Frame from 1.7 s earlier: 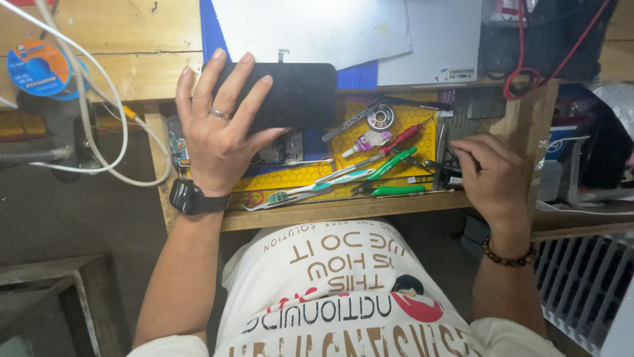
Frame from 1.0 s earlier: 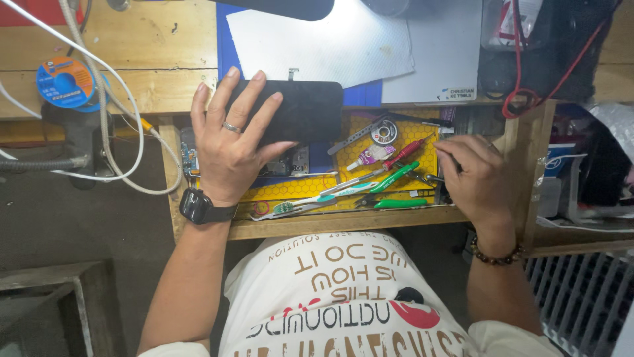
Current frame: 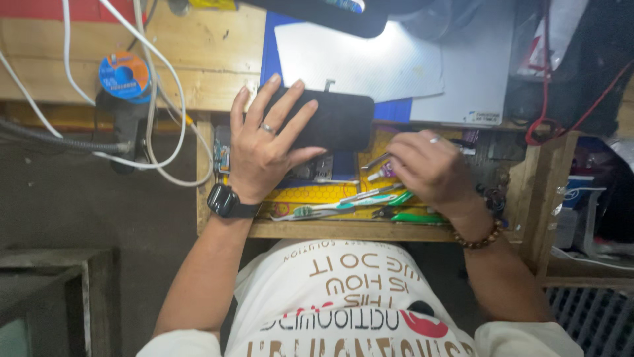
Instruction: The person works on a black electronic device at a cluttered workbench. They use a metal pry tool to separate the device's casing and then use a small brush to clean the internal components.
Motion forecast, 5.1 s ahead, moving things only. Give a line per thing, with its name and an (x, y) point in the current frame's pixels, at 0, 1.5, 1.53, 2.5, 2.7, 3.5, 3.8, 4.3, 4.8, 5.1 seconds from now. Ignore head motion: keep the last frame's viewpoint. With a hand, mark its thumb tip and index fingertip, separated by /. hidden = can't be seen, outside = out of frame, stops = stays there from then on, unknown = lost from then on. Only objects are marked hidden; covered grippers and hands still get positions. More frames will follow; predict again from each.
black phone screen panel: (315, 120) (335, 121) (335, 122) (328, 122) (328, 118) (326, 117) (325, 116) (330, 116) (336, 115) (339, 115)
curved metal tweezers: (317, 213) (318, 208) (318, 208) (351, 23) hidden hidden hidden (405, 83) (398, 96) (402, 98)
left hand: (321, 151)/(313, 105) (336, 149)/(330, 107) (336, 149)/(330, 107) (331, 150)/(322, 106) (332, 150)/(323, 103) unknown
right hand: (390, 156)/(390, 149) (331, 217)/(324, 208) (332, 217)/(324, 207) (320, 28)/(316, 11) outside outside outside (393, 84)/(395, 72) (394, 95)/(394, 84) (399, 95)/(399, 87)

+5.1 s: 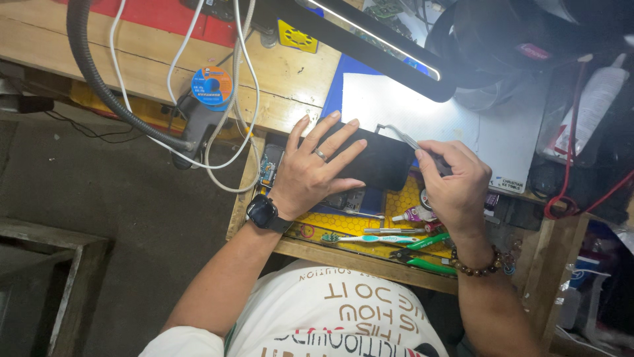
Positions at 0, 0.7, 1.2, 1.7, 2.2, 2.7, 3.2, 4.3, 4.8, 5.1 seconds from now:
black phone screen panel: (365, 158) (365, 155) (365, 153) (362, 154) (361, 156) (362, 156) (371, 150) (359, 178) (364, 182) (372, 171)
curved metal tweezers: (417, 148) (417, 146) (427, 145) (432, 231) (420, 239) (394, 171) (358, 157) (345, 143) (341, 141) (351, 136)
left hand: (359, 186)/(361, 145) (360, 185)/(365, 143) (358, 182)/(360, 139) (355, 182)/(343, 122) (351, 184)/(345, 126) (361, 182)/(351, 141) (359, 144)/(359, 147) (352, 129)/(347, 133) (347, 139)/(341, 138) (346, 144)/(345, 136)
right hand: (420, 151)/(421, 144) (422, 150)/(423, 143) (431, 151)/(435, 145) (433, 237)/(436, 225) (428, 246)/(428, 234) (407, 191)/(402, 176) (358, 178)/(360, 157) (451, 163)/(452, 170) (357, 209)/(380, 182) (374, 201)/(392, 170)

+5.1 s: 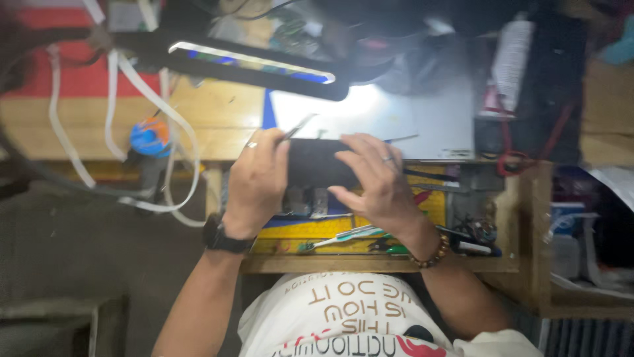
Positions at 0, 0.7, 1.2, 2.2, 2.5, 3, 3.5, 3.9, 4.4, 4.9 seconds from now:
black phone screen panel: (322, 163) (309, 157) (308, 155) (295, 175) (291, 178) (290, 165) (304, 165) (320, 173) (317, 153) (292, 166)
curved metal tweezers: (290, 134) (289, 160) (285, 167) (263, 190) (258, 196) (261, 185) (273, 189) (277, 194) (306, 200) (413, 167)
green-handled soldering iron: hidden hidden hidden (369, 127) (322, 120) (320, 115) stops
left hand: (288, 143)/(284, 135) (302, 182)/(293, 136) (300, 184)/(292, 136) (284, 205)/(271, 160) (280, 210)/(264, 164) (284, 197)/(265, 151) (303, 197)/(280, 154) (314, 204)/(286, 157) (308, 188)/(283, 151) (294, 202)/(251, 156)
right hand: (336, 191)/(342, 156) (513, 21)/(517, 13) outside (424, 159)/(423, 145) (377, 154)/(374, 142) (364, 168)/(372, 145) (363, 199)/(359, 190) (330, 227)/(324, 209) (303, 209)/(294, 192) (412, 165)/(399, 164)

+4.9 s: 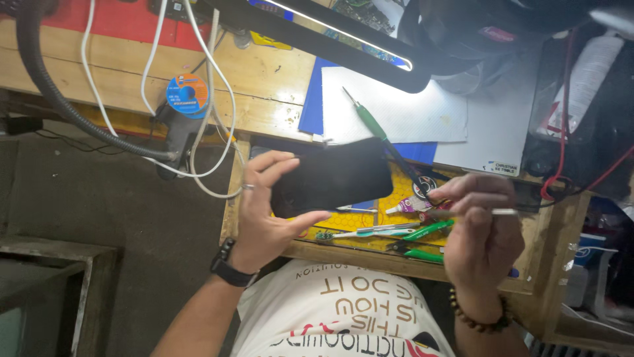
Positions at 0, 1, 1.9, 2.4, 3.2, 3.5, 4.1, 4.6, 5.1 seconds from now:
black phone screen panel: (332, 178) (285, 159) (271, 171) (270, 166) (274, 156) (276, 148) (270, 150) (285, 165) (283, 166)
curved metal tweezers: (471, 211) (409, 180) hidden hidden (403, 143) (403, 145) (411, 155) (403, 156) hidden
green-handled soldering iron: (381, 135) (388, 147) (524, 149) (380, 120) (374, 117) (372, 116) (378, 115) stops
left hand: (325, 215)/(292, 162) (264, 174)/(228, 131) (254, 175)/(225, 137) (249, 171)/(220, 133) (252, 157)/(233, 132) (253, 147)/(246, 127) (236, 131)/(245, 122) (279, 158)/(273, 130) (279, 159)/(271, 134)
right hand: (471, 209)/(454, 203) (406, 174)/(408, 163) (557, 180)/(555, 159) (412, 131)/(410, 119) (391, 138)/(400, 117) (386, 143)/(397, 118) (411, 159)/(410, 143) (407, 168)/(403, 147) (351, 58)/(340, 37)

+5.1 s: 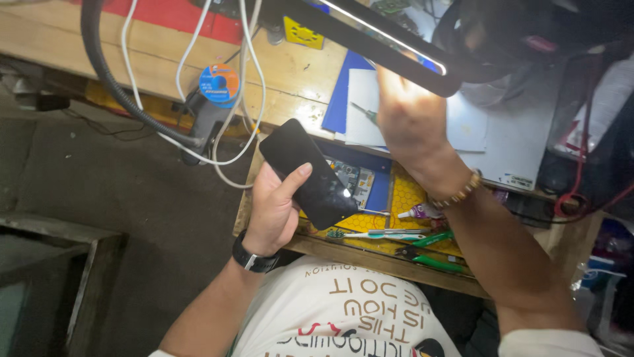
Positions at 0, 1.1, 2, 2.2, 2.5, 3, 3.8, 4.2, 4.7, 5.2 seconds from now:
black phone screen panel: (308, 175) (308, 151) (325, 151) (327, 152) (327, 151) (329, 150) (337, 134) (345, 137) stops
curved metal tweezers: hidden (378, 108) (389, 172) (391, 173) (392, 178) (395, 177) (444, 147) (437, 152) (450, 168) (435, 176)
left hand: (306, 167)/(299, 143) (310, 151)/(297, 121) (323, 154)/(315, 124) (324, 154)/(317, 125) (322, 155)/(316, 124) (324, 152)/(318, 121) (326, 136)/(320, 124) (329, 145)/(323, 135) (333, 148)/(330, 139) (332, 145)/(326, 131)
right hand: (386, 76)/(378, 56) (391, 128)/(394, 116) (401, 188)/(402, 180) (400, 188)/(403, 180) (401, 191)/(403, 184) (405, 190)/(409, 183) (452, 160)/(455, 150) (425, 156)/(434, 148) (436, 168)/(444, 160) (422, 178)/(441, 165)

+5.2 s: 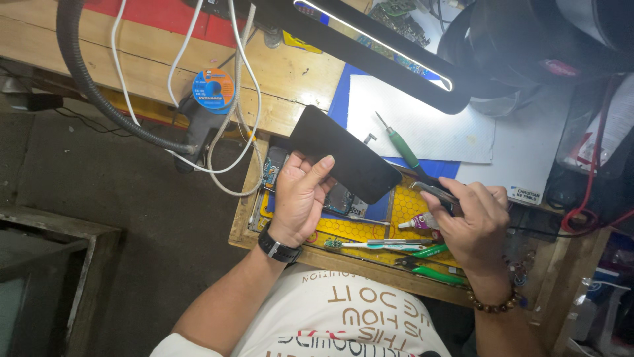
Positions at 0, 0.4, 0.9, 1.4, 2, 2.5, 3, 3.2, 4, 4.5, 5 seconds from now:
black phone screen panel: (345, 155) (344, 149) (349, 130) (347, 126) (344, 128) (344, 128) (342, 127) (342, 128) (336, 123) (334, 121) (345, 125)
curved metal tweezers: (436, 193) (437, 194) (453, 173) (432, 134) (423, 136) (429, 148) (404, 159) (399, 161) (347, 21) (357, 62) (438, 150)
black gooseneck LED lamp: (372, 46) (372, 46) (372, 46) (372, 46) (372, 46) (372, 46) (368, 45) (371, 55) outside outside outside
left hand: (328, 160)/(322, 143) (329, 154)/(320, 138) (333, 135)/(318, 119) (332, 132)/(314, 118) (329, 133)/(311, 121) (330, 131)/(311, 123) (331, 131)/(312, 122) (330, 131)/(311, 121) (330, 131)/(311, 120) (332, 131)/(311, 123) (331, 129)/(313, 114)
right hand: (422, 195)/(441, 183) (416, 200)/(440, 182) (436, 178)/(451, 166) (441, 145)/(438, 131) (432, 145)/(434, 136) (441, 154)/(443, 145) (399, 131)/(443, 79) (396, 135)/(438, 86) (349, 36)/outside (363, 71)/outside (415, 145)/(425, 123)

